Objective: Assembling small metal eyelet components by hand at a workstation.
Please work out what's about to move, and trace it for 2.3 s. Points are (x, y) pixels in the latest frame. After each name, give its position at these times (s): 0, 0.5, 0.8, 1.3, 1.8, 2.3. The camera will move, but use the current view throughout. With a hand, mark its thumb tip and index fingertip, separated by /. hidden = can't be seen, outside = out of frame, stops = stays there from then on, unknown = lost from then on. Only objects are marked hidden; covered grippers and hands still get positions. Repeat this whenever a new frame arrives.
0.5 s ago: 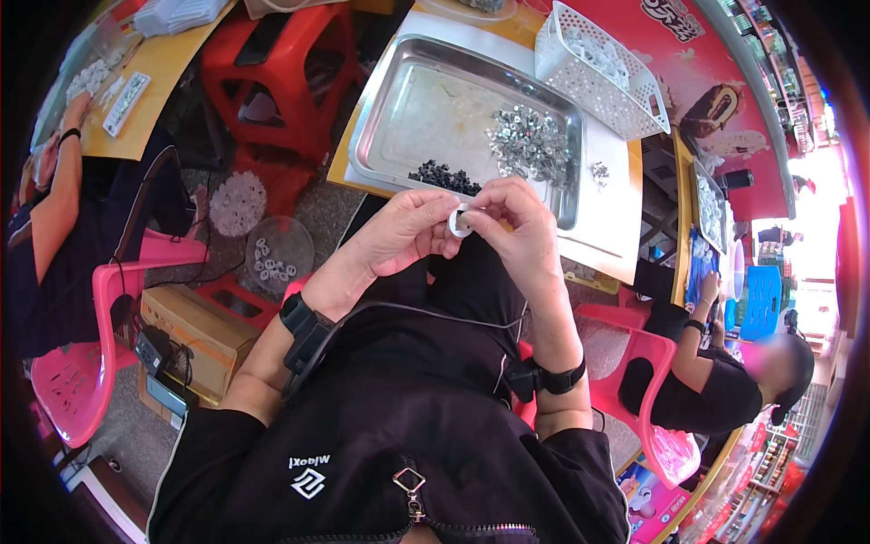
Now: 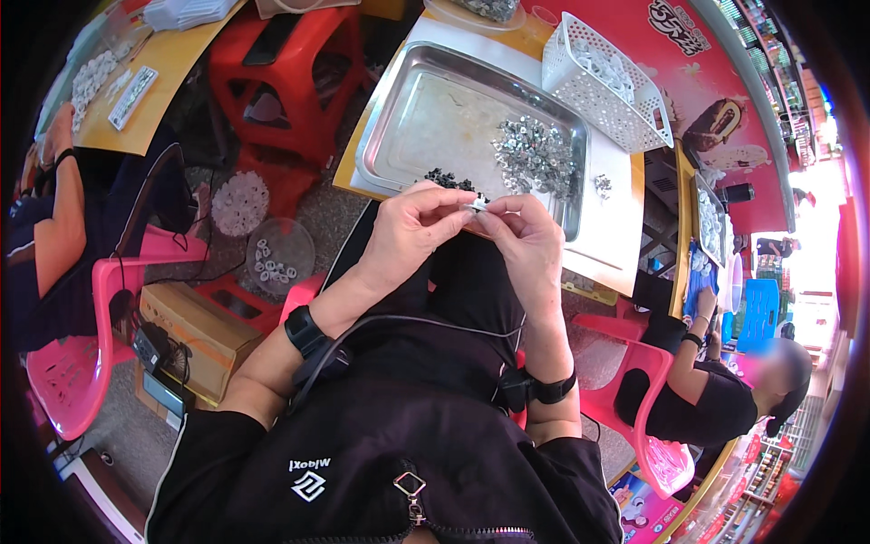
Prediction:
small white plastic ring component: (478, 204) (479, 211) (481, 217) (509, 215) (494, 168) (486, 166)
left hand: (459, 214)/(468, 197) (462, 217)/(463, 210) (468, 225)/(464, 218) (489, 224)/(492, 215) (480, 180)/(479, 169) (472, 144)/(488, 149)
right hand: (482, 213)/(489, 211) (483, 216)/(490, 212) (486, 223)/(494, 221) (518, 225)/(528, 224) (501, 182)/(514, 180) (501, 160)/(497, 154)

